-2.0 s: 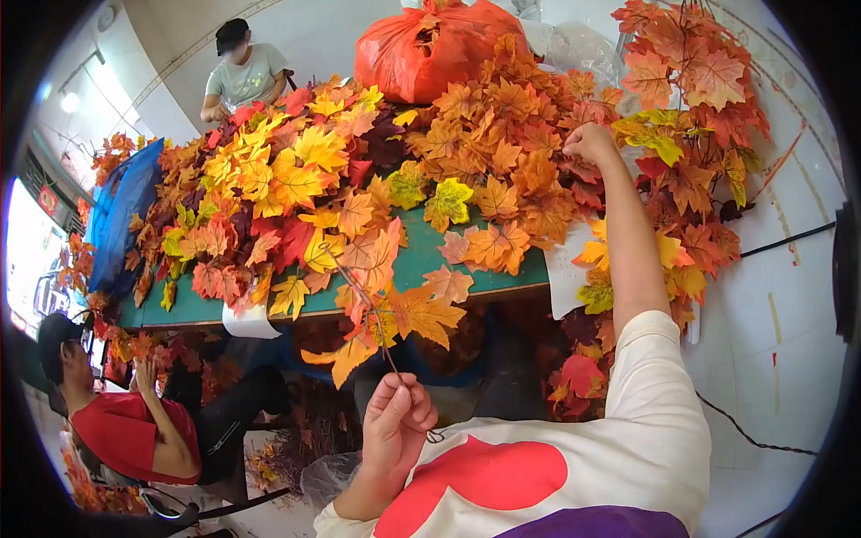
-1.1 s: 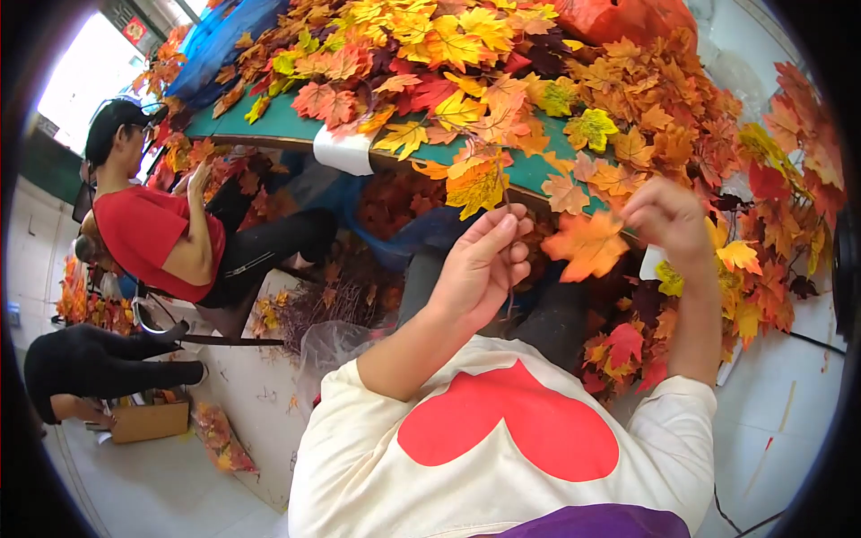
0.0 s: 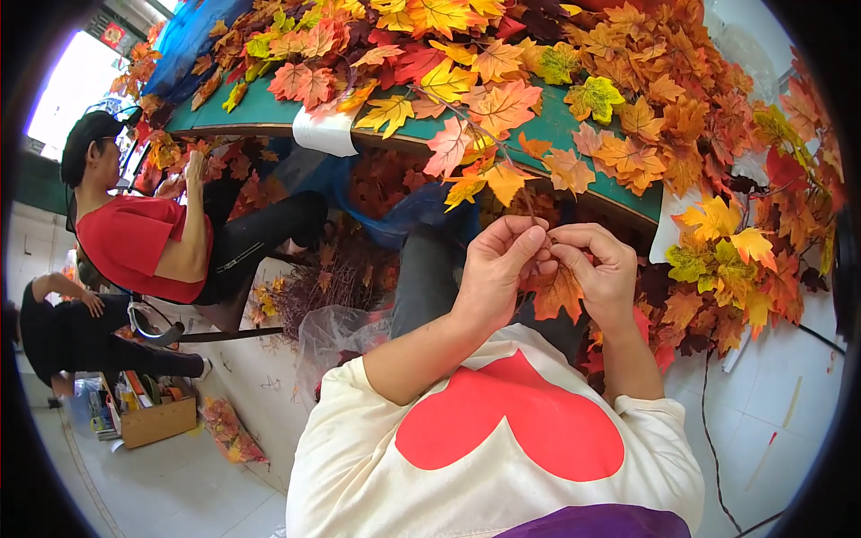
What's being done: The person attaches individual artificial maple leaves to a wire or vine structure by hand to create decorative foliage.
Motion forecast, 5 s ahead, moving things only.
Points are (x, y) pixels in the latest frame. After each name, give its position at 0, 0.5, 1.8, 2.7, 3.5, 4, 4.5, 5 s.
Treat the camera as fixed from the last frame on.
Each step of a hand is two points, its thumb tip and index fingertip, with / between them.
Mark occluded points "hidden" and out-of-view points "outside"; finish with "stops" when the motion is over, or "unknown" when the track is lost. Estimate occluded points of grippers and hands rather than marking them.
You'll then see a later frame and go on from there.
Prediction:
wire branch with maple leaves: (504, 168) (516, 164) (450, 225) (439, 208) (473, 184) (495, 192) (476, 208) (477, 212)
orange speckled maple leaf: (554, 291) (554, 289) (508, 277) (475, 263) (431, 211) (461, 224) (468, 259) (473, 270)
bright yellow maple leaf: hidden hidden hidden (442, 82) outside (548, 307) (541, 301) (543, 301)
left hand: (533, 229)/(541, 225) (541, 231)/(545, 229) (487, 274)/(481, 263) (479, 268)/(477, 251) (476, 226)/(478, 212) (511, 233)/(512, 220) (514, 240)/(511, 226) (517, 246)/(511, 231)
right hand: (560, 246)/(557, 235) (562, 245)/(562, 233) (482, 246)/(482, 242) (427, 59)/(429, 56) (626, 2)/outside (542, 266)/(546, 257) (534, 258)/(539, 239) (535, 260)/(543, 245)

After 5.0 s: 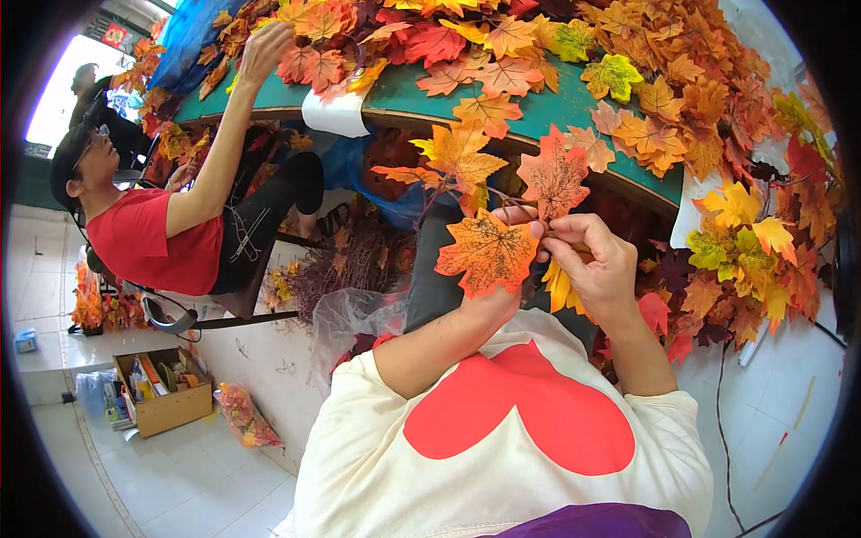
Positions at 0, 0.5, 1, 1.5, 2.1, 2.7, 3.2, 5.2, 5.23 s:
wire branch with maple leaves: (492, 191) (487, 200) (490, 202) (496, 214) (502, 203) (510, 186) (515, 206) stops
orange speckled maple leaf: (488, 252) (506, 276) (489, 266) (520, 290) (497, 277) (504, 230) (474, 202) hidden hidden
bright yellow maple leaf: (561, 285) (559, 288) (558, 289) (561, 297) (562, 289) (573, 281) (520, 273) (469, 209) (470, 209)
golden yellow maple leaf: hidden hidden hidden hidden hidden (593, 290) (574, 257) (568, 193) (570, 194)
peach maple leaf: (591, 148) (591, 148) (591, 148) (591, 148) (591, 148) (591, 148) (591, 148) (551, 268) (551, 269)
left hand: (534, 226)/(528, 211) (540, 230)/(530, 223) (534, 228)/(530, 223) (544, 242)/(534, 244) (543, 240)/(537, 240) (525, 240)/(535, 226) (517, 257)/(518, 243) (517, 226)/(525, 216) (518, 226)/(525, 217)
right hand: (554, 241)/(561, 226) (556, 241)/(561, 229) (551, 244)/(557, 230) (558, 252)/(567, 241) (555, 250)/(565, 243) (556, 235)/(563, 226) (530, 219)/(525, 212) (547, 246)/(546, 237) (548, 246)/(547, 237)

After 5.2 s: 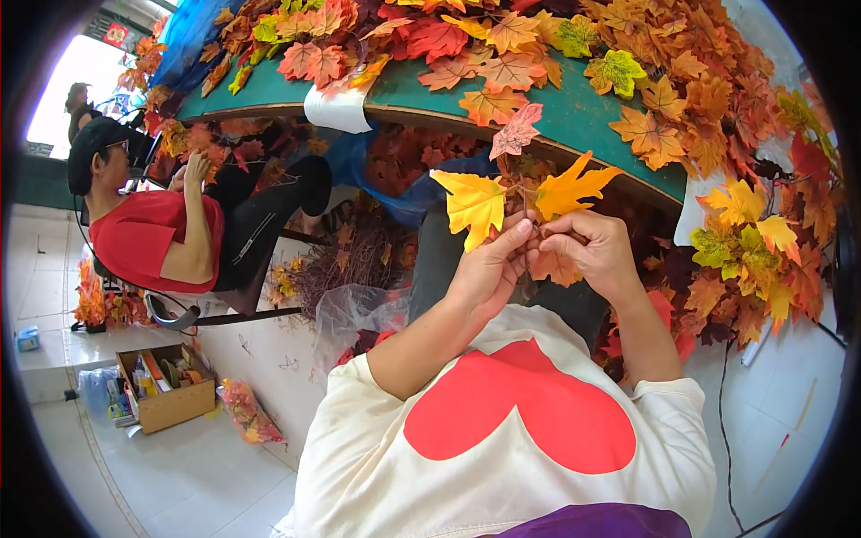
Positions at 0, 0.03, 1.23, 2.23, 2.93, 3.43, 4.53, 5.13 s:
wire branch with maple leaves: (519, 195) (519, 196) (522, 197) (524, 198) (525, 199) (526, 197) (542, 192) (546, 198)
bright yellow maple leaf: (472, 204) (472, 205) (480, 212) (475, 217) (478, 212) (478, 213) (493, 192) (494, 205)
golden yellow maple leaf: (572, 190) (573, 190) (573, 203) (569, 197) (572, 193) (578, 197) (597, 197) (601, 201)
peach maple leaf: (554, 265) (554, 266) (545, 270) (555, 271) (554, 272) (554, 270) (573, 271) (572, 269)
left hand: (520, 222)/(528, 213) (521, 222)/(529, 213) (524, 224)/(534, 218) (529, 218)/(535, 212) (536, 221)/(538, 213) (541, 224)/(547, 217) (549, 212)/(551, 211) (559, 224)/(559, 219)
right hand: (550, 242)/(549, 233) (551, 242)/(550, 233) (548, 247)/(551, 232) (560, 238)/(561, 230) (561, 239)/(562, 232) (559, 240)/(562, 232) (579, 235)/(580, 229) (583, 242)/(585, 236)

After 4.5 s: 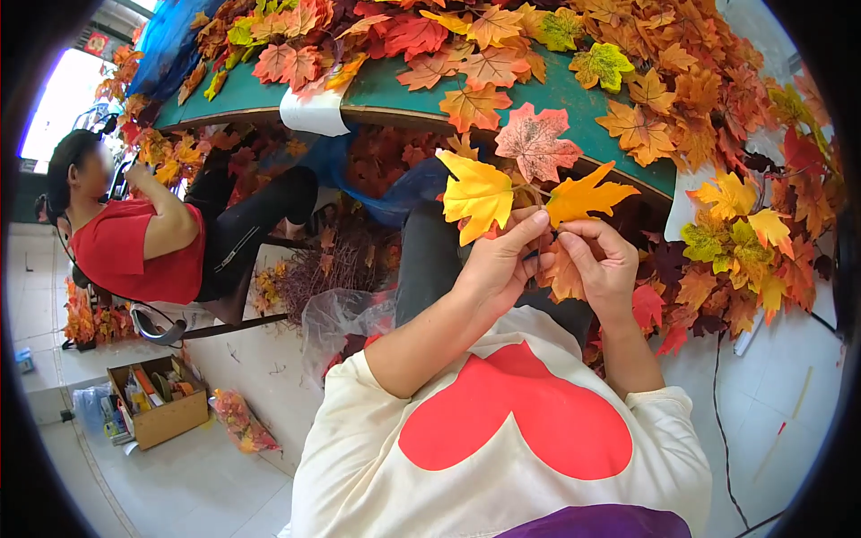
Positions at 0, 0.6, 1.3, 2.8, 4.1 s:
wire branch with maple leaves: (527, 192) (532, 198) (532, 201) (525, 211) (536, 184)
bright yellow maple leaf: (476, 194) (478, 208) (475, 214) (474, 237) (487, 179)
golden yellow maple leaf: (585, 196) (589, 200) (587, 200) (589, 213) (586, 176)
peach maple leaf: (562, 273) (562, 271) (562, 274) (554, 284) (568, 252)
left hand: (536, 213)/(537, 212) (546, 225)/(546, 220) (546, 227)/(542, 221) (546, 232)/(542, 229) (539, 209)/(549, 204)
right hand: (567, 236)/(568, 229) (571, 242)/(574, 236) (572, 242)/(574, 237) (561, 250)/(568, 245) (568, 207)/(566, 202)

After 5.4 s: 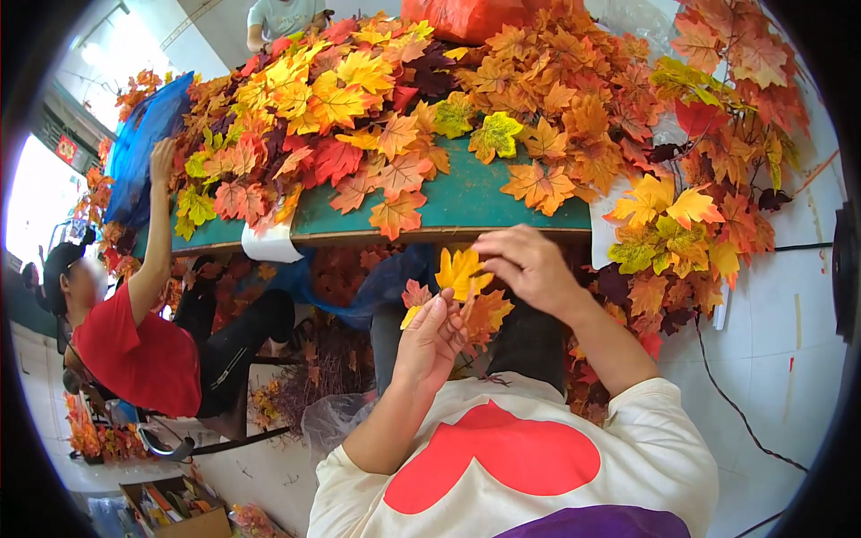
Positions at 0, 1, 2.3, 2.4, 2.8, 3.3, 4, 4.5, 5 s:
wire branch with maple leaves: (453, 296) (477, 302) (478, 289) (475, 294) (455, 290) (462, 289) (462, 290) (468, 289) (468, 297)
bright yellow maple leaf: (410, 317) (429, 303) (433, 289) (432, 293) (424, 300) (432, 298) (432, 299) (439, 296) (432, 304)
golden yellow maple leaf: (461, 273) (491, 280) (492, 260) (489, 264) (470, 252) (487, 253) (485, 254) (495, 254) (484, 265)
peach maple leaf: (486, 315) (503, 318) (504, 301) (502, 304) (504, 294) (506, 282) (507, 282) (512, 282) hidden
coral red maple leaf: hidden hidden (560, 179) (544, 253) (498, 346) (497, 347) (495, 351) (490, 354) (501, 332)
left hand: (437, 301)/(447, 293) (452, 301)/(465, 296) (450, 291)/(461, 284) (452, 294)/(462, 287) (452, 305)/(462, 296) (456, 308)/(467, 299) (460, 309)/(470, 300) (470, 312)/(478, 300) (472, 318)/(474, 304)
right hand: (492, 260)/(487, 244) (631, 70)/(631, 63) (568, 154)/(578, 158) (543, 216)/(551, 214) (481, 318)/(484, 308) (487, 314)/(491, 307) (489, 315)/(494, 309) (487, 314)/(492, 309) (485, 300)/(489, 295)

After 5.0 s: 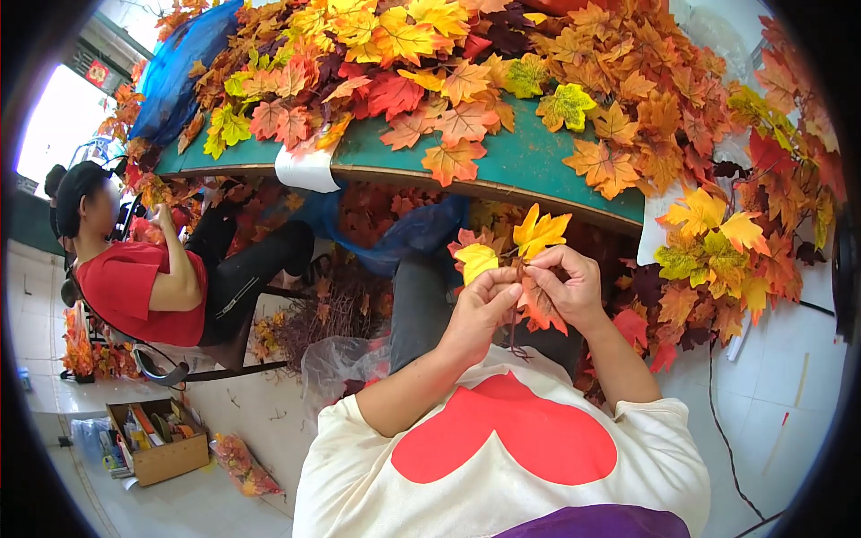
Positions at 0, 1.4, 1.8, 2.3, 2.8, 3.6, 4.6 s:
wire branch with maple leaves: (515, 262) (472, 247) (467, 241) (470, 241) (474, 242) (494, 239) (498, 243)
bright yellow maple leaf: (476, 261) (435, 257) (429, 250) (427, 247) (425, 243) (459, 225) (460, 215)
golden yellow maple leaf: (538, 233) (483, 214) (484, 214) hidden hidden (537, 225) (537, 228)
bright red maple leaf: hidden (387, 97) (402, 96) (388, 87) (482, 59) (514, 288) (513, 291)
left hand: (515, 284)/(519, 271) (486, 266)/(489, 253) (479, 263)/(485, 251) unknown
right hand: (533, 269)/(538, 265) (407, 87)/(405, 88) (429, 61)/(425, 60) (419, 45)/(421, 44) (536, 50)/(541, 53) (506, 275)/(506, 265) (520, 275)/(520, 259)

